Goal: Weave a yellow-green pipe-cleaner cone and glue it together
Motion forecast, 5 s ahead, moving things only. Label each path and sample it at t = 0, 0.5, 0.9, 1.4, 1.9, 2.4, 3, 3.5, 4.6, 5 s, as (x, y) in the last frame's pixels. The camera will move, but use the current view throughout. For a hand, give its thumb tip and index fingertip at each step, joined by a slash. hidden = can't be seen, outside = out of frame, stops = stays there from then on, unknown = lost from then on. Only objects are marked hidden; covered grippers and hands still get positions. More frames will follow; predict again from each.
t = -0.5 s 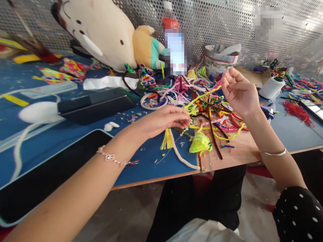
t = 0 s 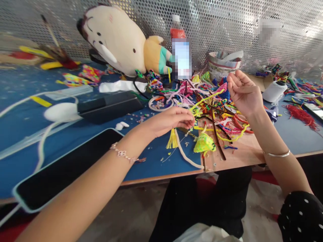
long thin beading thread: (211, 101) (206, 104) (201, 110) (196, 107) (195, 114) (196, 111) (195, 112) (198, 111) (195, 113) (197, 115)
left hand: (196, 120)/(194, 123) (195, 116)/(195, 119) (200, 116)/(201, 119) (196, 108)/(195, 109) (200, 114)/(194, 112) (199, 112)/(197, 110) (191, 111)/(195, 115) (194, 111)/(197, 115) (198, 113)/(195, 110) (198, 117)/(197, 113)
right hand: (231, 80)/(231, 76) (218, 89)/(221, 88) (204, 102)/(204, 101) (201, 110)/(193, 108) (192, 120)/(200, 120) (194, 112)/(197, 115) (194, 112)/(197, 116) (195, 111)/(198, 116) (193, 117)/(196, 121) (199, 119)/(199, 126)

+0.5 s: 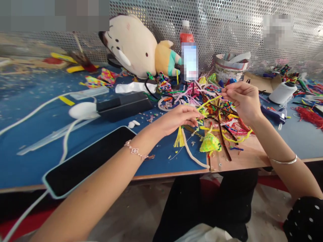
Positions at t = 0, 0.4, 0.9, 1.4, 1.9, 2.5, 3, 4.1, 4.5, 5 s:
long thin beading thread: (212, 105) (208, 110) (203, 108) (202, 114) (204, 111) (203, 112) (205, 111) (203, 112) (204, 114) (205, 115)
left hand: (202, 116)/(201, 120) (207, 116)/(207, 119) (203, 108)/(202, 109) (207, 114)/(201, 112) (206, 112)/(204, 110) (198, 111)/(202, 115) (201, 111)/(203, 115) (205, 113)/(202, 110) (205, 117)/(204, 113) (207, 117)/(206, 116)
right hand: (225, 90)/(228, 89) (211, 103)/(211, 102) (208, 111)/(200, 108) (199, 120)/(207, 120) (202, 111)/(204, 115) (202, 112)/(204, 116) (203, 111)/(205, 116) (201, 117)/(203, 120) (205, 119)/(206, 125) (207, 120)/(208, 126)

